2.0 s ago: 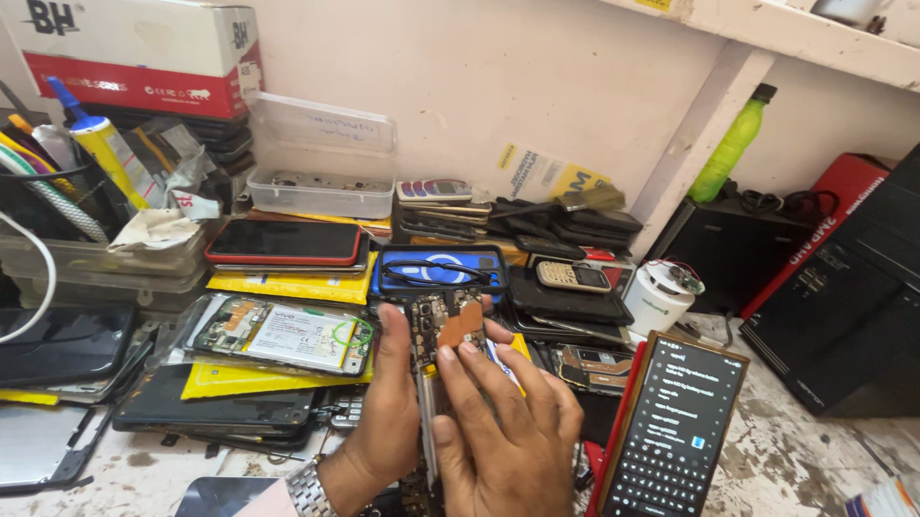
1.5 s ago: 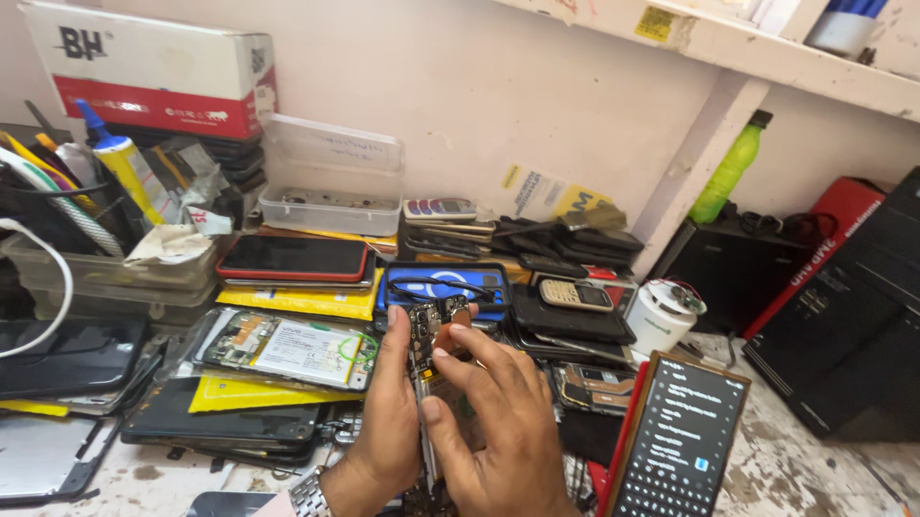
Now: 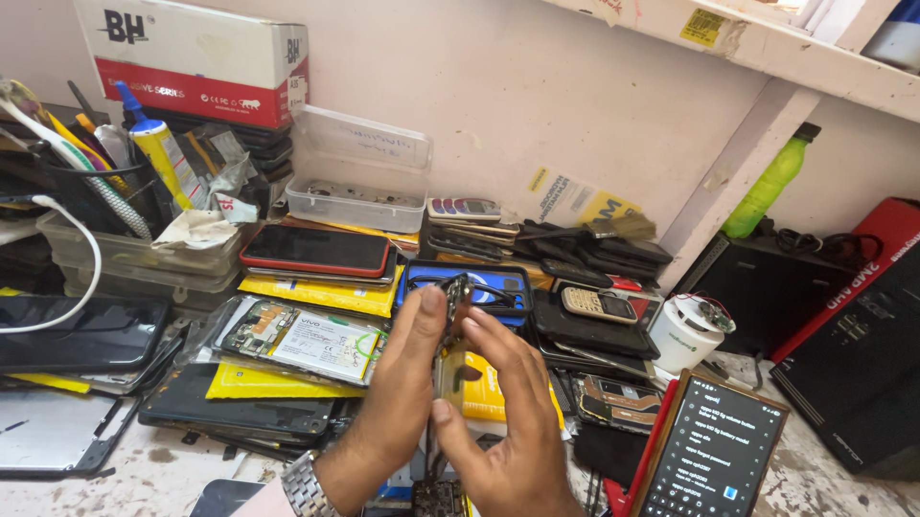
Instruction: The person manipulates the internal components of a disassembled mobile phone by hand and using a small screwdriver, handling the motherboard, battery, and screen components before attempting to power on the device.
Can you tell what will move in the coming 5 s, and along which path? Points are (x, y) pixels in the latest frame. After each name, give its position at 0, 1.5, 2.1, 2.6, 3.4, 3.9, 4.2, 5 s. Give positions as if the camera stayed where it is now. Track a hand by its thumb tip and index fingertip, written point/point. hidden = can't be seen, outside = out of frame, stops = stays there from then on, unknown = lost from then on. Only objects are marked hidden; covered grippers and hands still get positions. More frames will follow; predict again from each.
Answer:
opened Oppo smartphone with battery: (444, 376) (431, 370) (448, 363) (446, 361) (436, 354) (454, 355) (468, 376) (468, 386)
phone motherboard with copper foil: (456, 299) hidden hidden hidden (418, 281) (452, 288) (488, 312) (497, 318)
left hand: (421, 300)/(464, 310) (386, 267)/(386, 266) (420, 280)/(424, 269) (437, 294)/(433, 269) (417, 291)/(433, 236) (403, 285)/(488, 306) (440, 299)/(502, 322) (452, 309)/(505, 334)
right hand: (447, 407)/(471, 327) (476, 369)/(414, 387) (499, 363)/(436, 366) (483, 379)/(451, 352) (433, 416)/(449, 341) (442, 401)/(488, 338) (514, 357)/(523, 350) (499, 368)/(506, 356)

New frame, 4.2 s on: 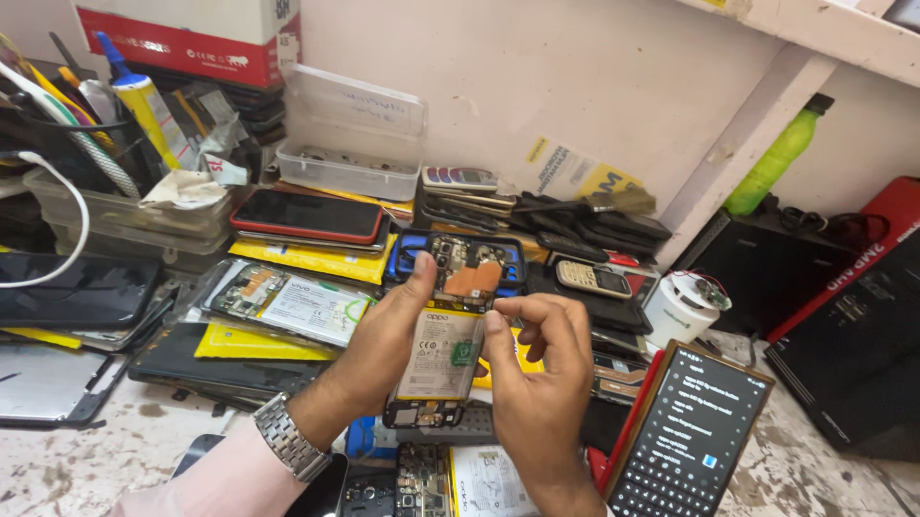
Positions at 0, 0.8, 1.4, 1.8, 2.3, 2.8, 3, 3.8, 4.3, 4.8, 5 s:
opened Oppo smartphone with battery: (447, 336) (446, 344) (444, 351) (447, 360) (449, 365) (447, 359) (449, 360) (447, 365) (452, 362) (444, 376) (439, 386)
phone motherboard with copper foil: (469, 273) (477, 278) (479, 285) (481, 290) (485, 294) (485, 288) (484, 288) (488, 295) (487, 299) (485, 314) (479, 319)
left hand: (419, 258)/(483, 284) (432, 268)/(486, 296) (440, 275)/(479, 289) (445, 277)/(502, 303) (457, 287)/(494, 319) (444, 276)/(496, 303) (440, 274)/(500, 304) (454, 288)/(505, 317) (462, 298)/(503, 328) (466, 359)/(499, 338) (470, 367)/(503, 332)
right hand: (492, 316)/(501, 309) (476, 326)/(483, 315) (481, 331)/(485, 317) (478, 333)/(484, 323) (481, 344)/(485, 331) (466, 335)/(470, 318) (467, 337)/(468, 316) (472, 345)/(478, 338) (525, 319)/(516, 278) (517, 327)/(513, 285) (505, 327)/(509, 291)

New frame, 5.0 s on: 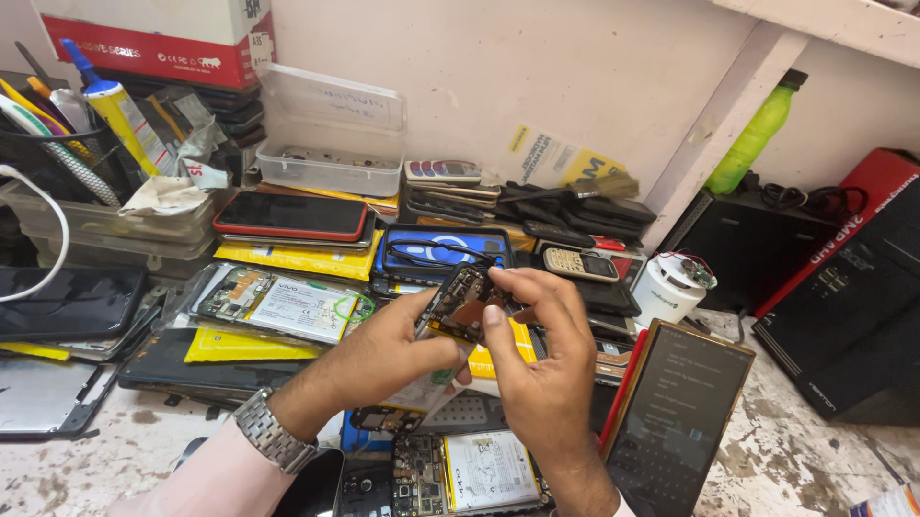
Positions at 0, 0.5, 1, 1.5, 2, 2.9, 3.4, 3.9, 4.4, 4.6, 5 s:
opened Oppo smartphone with battery: (431, 373) (447, 302) (420, 360) (426, 366) (420, 367) (415, 357) stops
phone motherboard with copper foil: (467, 304) (471, 288) (475, 292) (484, 288) (480, 292) (468, 278) (466, 276) (465, 280) (466, 289) stops
left hand: (461, 353)/(492, 317) (461, 321)/(470, 259) (451, 347)/(482, 313) (451, 349)/(485, 308) (458, 350)/(470, 272) (455, 301)/(466, 287) (455, 296)/(470, 281) (460, 299)/(472, 287) stops
right hand: (493, 311)/(495, 275) (469, 322)/(501, 269) (498, 302)/(503, 289) (508, 298)/(513, 278) (509, 298)/(513, 278) (505, 303)/(504, 280) (496, 302)/(492, 284) (492, 310)/(496, 299) (485, 314)/(499, 306) (485, 314)/(502, 307) (484, 318)/(502, 314)

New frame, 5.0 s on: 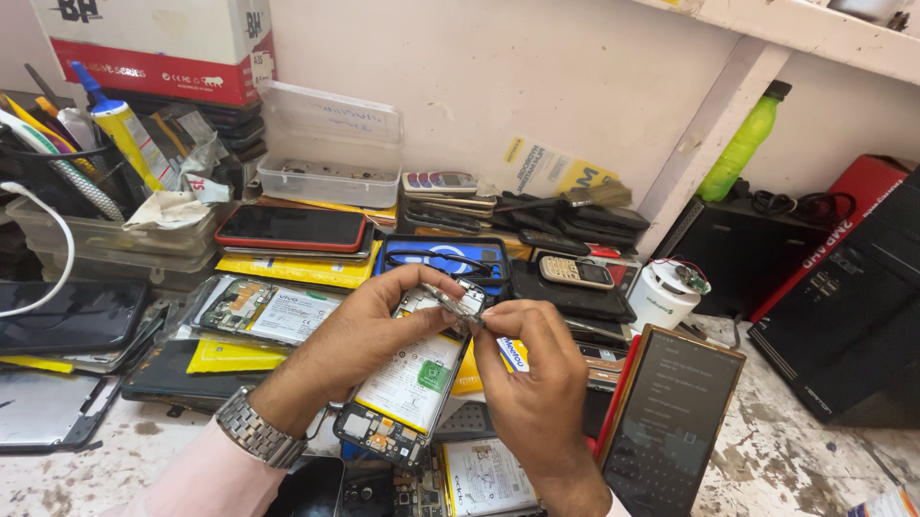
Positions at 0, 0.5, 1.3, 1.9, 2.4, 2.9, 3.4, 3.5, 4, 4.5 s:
opened Oppo smartphone with battery: (410, 371) (415, 382) (428, 421) (446, 460) (449, 470) (438, 472) stops
phone motherboard with copper foil: (460, 303) (488, 288) (529, 263) (498, 271) (494, 272) (489, 275) (445, 282) (438, 282) (452, 319) (447, 319)
left hand: (448, 316)/(460, 296) (461, 326)/(474, 294) (483, 385)/(501, 334) (482, 433)/(487, 381) (485, 447)/(484, 396) (434, 284)/(467, 270) (426, 286)/(451, 256) (420, 283)/(446, 252) (437, 299)/(454, 272) (434, 291)/(452, 266)
right hand: (477, 329)/(493, 325) (494, 315)/(510, 312) (532, 293)/(549, 284) (518, 305)/(527, 288) (506, 309)/(516, 285) (509, 317)/(523, 305) (442, 341)/(452, 316) (442, 341)/(455, 317) (481, 320)/(475, 303) (471, 325)/(470, 310)

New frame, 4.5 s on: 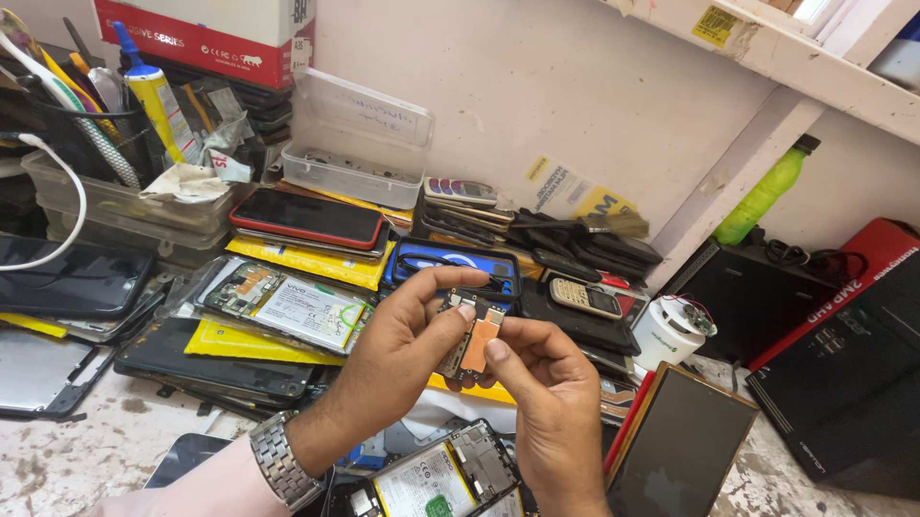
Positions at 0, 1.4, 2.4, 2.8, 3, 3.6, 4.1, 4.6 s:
phone motherboard with copper foil: (473, 336) (449, 278) (436, 268) (427, 260) (427, 269) (433, 281) stops
left hand: (465, 307)/(485, 284) (433, 264)/(447, 251) (431, 275)/(437, 236) (424, 272)/(426, 234) (424, 276)/(428, 240) (433, 287)/(434, 252) stops
right hand: (496, 346)/(496, 330) (511, 328)/(513, 310) (526, 335)/(525, 320) (548, 345)/(551, 331) (526, 433)/(529, 421) outside outside outside

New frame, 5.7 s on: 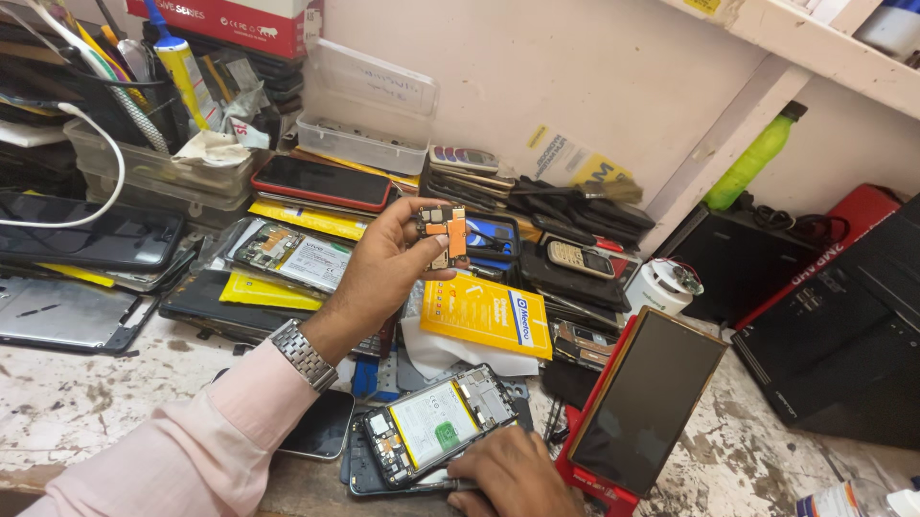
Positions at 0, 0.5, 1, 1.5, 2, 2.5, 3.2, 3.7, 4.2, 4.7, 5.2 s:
phone motherboard with copper foil: (443, 237) (448, 244) (458, 263) (448, 255) (441, 230) (446, 239) (433, 273) (432, 276) stops
small silver screwdriver: (457, 484) (501, 443) (540, 437) (545, 334) (509, 292) (526, 290) (544, 284) (529, 287) stops
left hand: (443, 238)/(448, 210) (449, 245)/(455, 220) (462, 260)/(466, 243) (451, 250)/(453, 231) (444, 231)/(445, 209) (460, 243)/(460, 233) (451, 282)/(459, 275) (449, 288)/(457, 280) (449, 291)/(454, 284) stops
right hand: (455, 499)/(459, 468) (498, 457)/(507, 445) (528, 450)/(526, 406) (525, 320)/(530, 305) (490, 282)/(502, 263) (510, 284)/(515, 263) (524, 280)/(512, 273) (503, 283)/(499, 278) stops

